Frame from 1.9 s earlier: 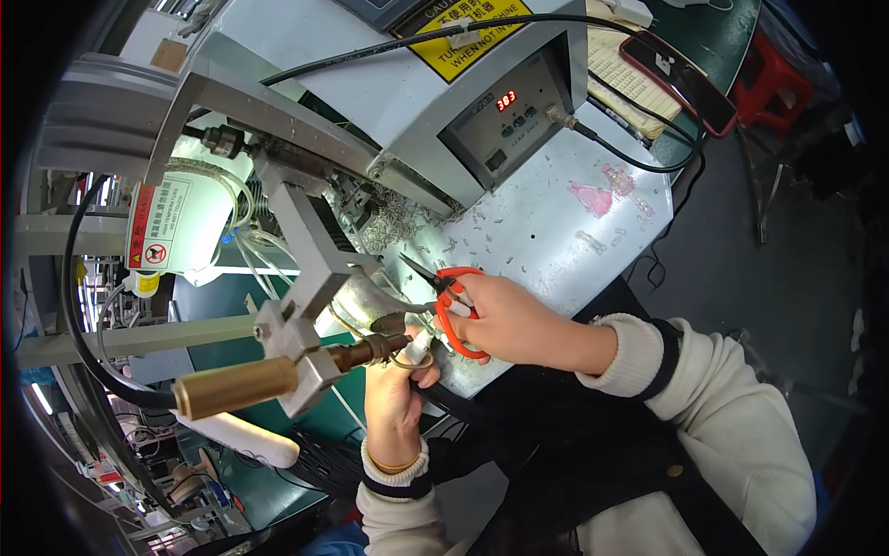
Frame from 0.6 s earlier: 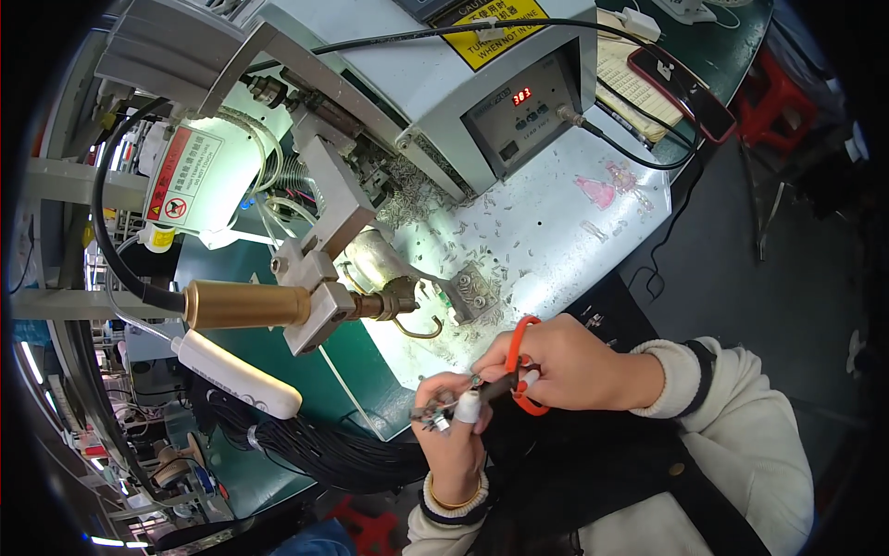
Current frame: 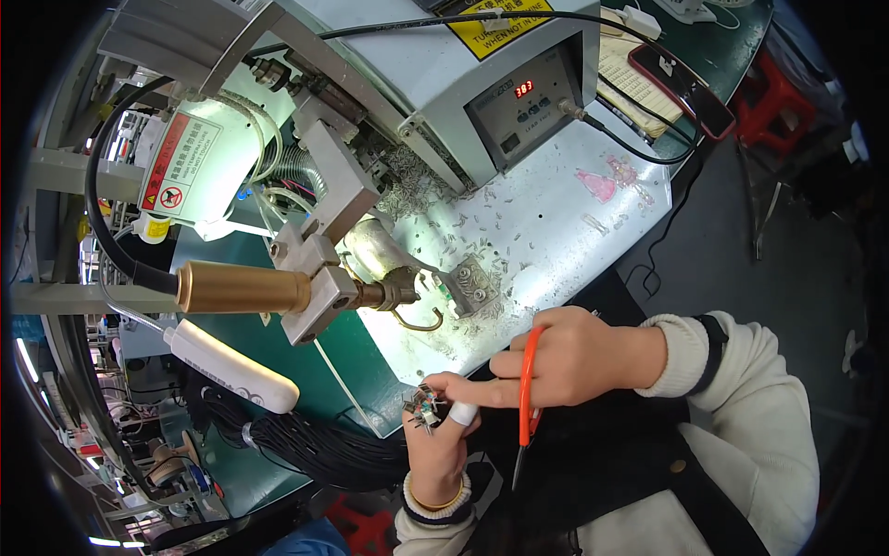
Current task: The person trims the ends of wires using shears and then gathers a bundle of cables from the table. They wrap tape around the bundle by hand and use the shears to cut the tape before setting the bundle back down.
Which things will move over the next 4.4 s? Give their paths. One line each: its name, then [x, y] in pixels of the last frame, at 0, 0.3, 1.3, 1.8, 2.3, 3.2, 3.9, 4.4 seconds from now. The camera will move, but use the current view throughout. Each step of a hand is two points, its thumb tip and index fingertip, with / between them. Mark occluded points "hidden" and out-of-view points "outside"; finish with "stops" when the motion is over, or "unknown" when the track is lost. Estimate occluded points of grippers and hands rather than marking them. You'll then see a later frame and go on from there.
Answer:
orange-handled shears: [526, 410] [508, 415] [510, 388] [491, 290] [448, 263] [493, 307] [508, 410] [505, 412]
bundle of black cables with metal connectors: [428, 410] [432, 414] [421, 412] [410, 332] [414, 335] [416, 386] [424, 402] [444, 426]
left hand: [471, 400]/[463, 392] [474, 395]/[461, 386] [463, 392]/[451, 381] [432, 322]/[432, 315] [425, 315]/[423, 307] [455, 367]/[456, 350] [466, 400]/[456, 387] [474, 393]/[462, 382]
right hand: [507, 382]/[490, 374] [511, 386]/[492, 378] [504, 407]/[543, 392] [478, 316]/[488, 318] [448, 289]/[457, 286] [487, 319]/[484, 288] [489, 390]/[490, 379] [500, 388]/[489, 374]

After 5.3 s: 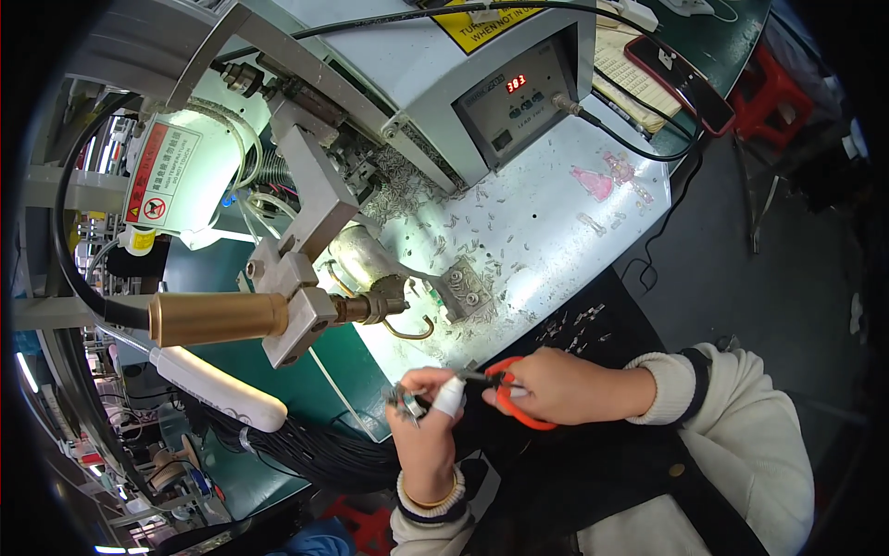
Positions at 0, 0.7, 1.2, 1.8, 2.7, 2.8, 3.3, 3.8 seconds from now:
orange-handled shears: [503, 385] [446, 278] [451, 285] [481, 368] [511, 425] [507, 421] [512, 378] [506, 426]
bundle of black cables with metal connectors: [410, 404] [408, 343] [401, 344] [449, 420] [422, 421] [422, 421] [428, 434] [422, 425]
left hand: [451, 381]/[440, 372] [416, 322]/[414, 314] [421, 332]/[419, 323] [491, 398]/[482, 384] [467, 408]/[462, 401] [472, 406]/[462, 396] [472, 414]/[460, 408] [460, 421]/[454, 413]
right hand: [492, 404]/[526, 394] [447, 301]/[456, 288] [450, 312]/[454, 297] [487, 386]/[481, 367] [504, 399]/[470, 391] [497, 393]/[471, 381] [482, 403]/[489, 399] [491, 418]/[474, 401]

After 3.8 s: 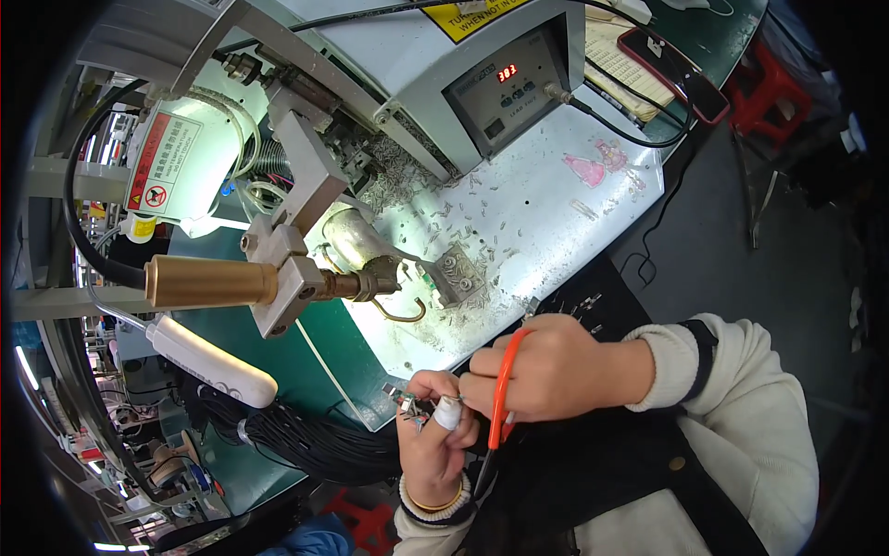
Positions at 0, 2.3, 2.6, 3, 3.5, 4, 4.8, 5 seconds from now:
orange-handled shears: [499, 410] [442, 253] [443, 259] [442, 266] [469, 383] [500, 352] [508, 406] [519, 405]
bundle of black cables with metal connectors: [414, 409] [395, 323] [401, 328] [394, 330] [434, 397] [441, 403] [430, 398] [419, 407]
left hand: [453, 405]/[446, 397] [409, 302]/[405, 299] [408, 308]/[406, 299] [409, 316]/[410, 308] [475, 381]/[466, 341] [481, 388]/[473, 375] [472, 391]/[460, 386] [467, 389]/[458, 383]
right hand: [483, 401]/[466, 384] [437, 276]/[448, 282] [435, 283]/[446, 276] [438, 288]/[446, 275] [487, 369]/[457, 358] [502, 365]/[491, 348] [496, 387]/[489, 375] [502, 377]/[477, 372]

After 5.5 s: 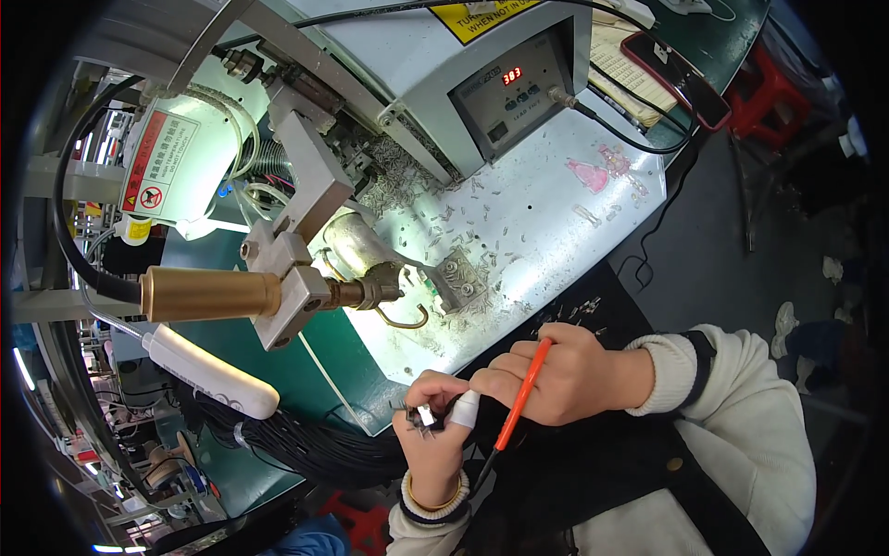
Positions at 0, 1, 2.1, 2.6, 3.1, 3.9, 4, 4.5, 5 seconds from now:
orange-handled shears: [514, 414] [514, 382] [501, 316] [440, 264] [441, 267] [478, 350] [488, 333] [515, 332] [506, 328]
bundle of black cables with metal connectors: [424, 418] [433, 407] [395, 327] [400, 335] [390, 329] [448, 398] hidden hidden hidden
left hand: [474, 398]/[461, 387] [477, 395]/[471, 385] [416, 319]/[415, 311] [405, 311]/[406, 302] [412, 318]/[409, 302] [471, 380]/[462, 366] [464, 378]/[456, 365] [473, 388]/[468, 375] [469, 380]/[466, 371]
right hand: [502, 384]/[486, 376] [506, 382]/[496, 371] [483, 334]/[493, 332] [442, 287]/[452, 281] [440, 292]/[451, 285] [502, 370]/[483, 355] [501, 365]/[487, 350] [492, 398]/[500, 385] [493, 396]/[502, 381]

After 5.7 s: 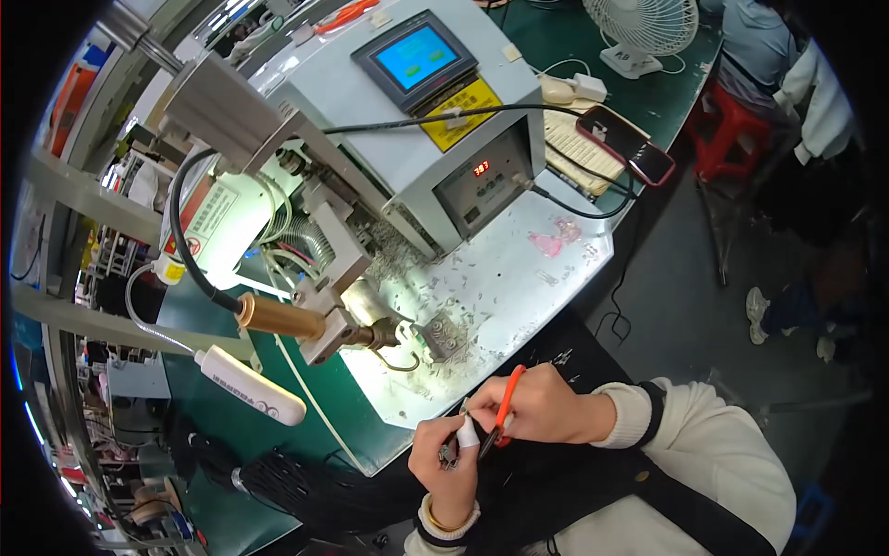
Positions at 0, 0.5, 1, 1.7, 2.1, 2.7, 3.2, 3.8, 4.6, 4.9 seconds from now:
orange-handled shears: [504, 410] [508, 408] [507, 411] [486, 405] [437, 320] [431, 324] [482, 326] [491, 390] [493, 431] [496, 419]
bundle of black cables with metal connectors: [449, 450] [434, 449] [417, 446] [406, 421] [392, 373] [395, 380] [398, 424] [430, 459] [432, 461] [413, 451]
left hand: [465, 426]/[457, 421] [457, 422]/[446, 416] [451, 424]/[445, 419] [434, 402]/[430, 396] [410, 358]/[408, 354] [407, 366]/[402, 358] [429, 402]/[432, 390] [463, 432]/[445, 418] [454, 432]/[443, 422] [452, 429]/[440, 417]
right hand: [484, 419]/[480, 409] [489, 422]/[475, 407] [483, 429]/[487, 411] [484, 416]/[496, 410] [431, 338]/[438, 340] [436, 344]/[435, 339] [469, 347]/[465, 338] [469, 412]/[486, 424] [481, 418]/[468, 409] [473, 427]/[477, 412]

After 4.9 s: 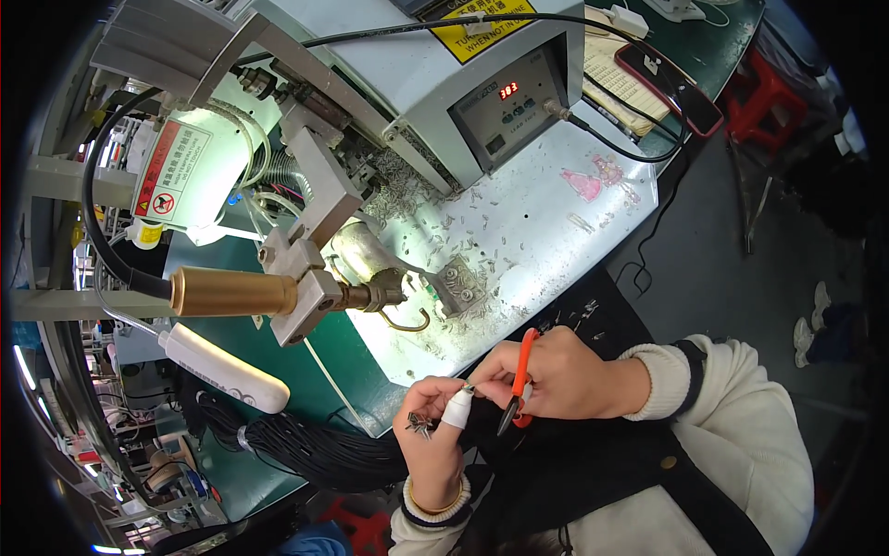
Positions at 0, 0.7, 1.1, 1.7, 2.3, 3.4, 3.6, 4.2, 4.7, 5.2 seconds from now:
orange-handled shears: [518, 392] [495, 353] [440, 267] [440, 280] [496, 340] [440, 272] [440, 273] [493, 333] [496, 354] [510, 413]
bundle of black cables with metal connectors: [422, 423] [397, 366] [394, 333] [398, 342] [411, 410] [405, 344] [400, 342] [417, 402] [425, 421] [413, 412]
left hand: [466, 397]/[453, 383] [431, 350]/[430, 340] [413, 314]/[411, 309] [413, 322]/[408, 312] [453, 387]/[443, 367] [408, 317]/[404, 310] [410, 319]/[406, 311] [452, 373]/[452, 356] [467, 390]/[448, 380] [462, 405]/[453, 386]
right hand: [491, 400]/[496, 382] [476, 368]/[502, 366] [444, 294]/[449, 290] [440, 299]/[446, 283] [470, 358]/[480, 364] [438, 293]/[442, 273] [436, 292]/[442, 272] [492, 321]/[489, 303] [489, 367]/[489, 356] [497, 392]/[479, 381]

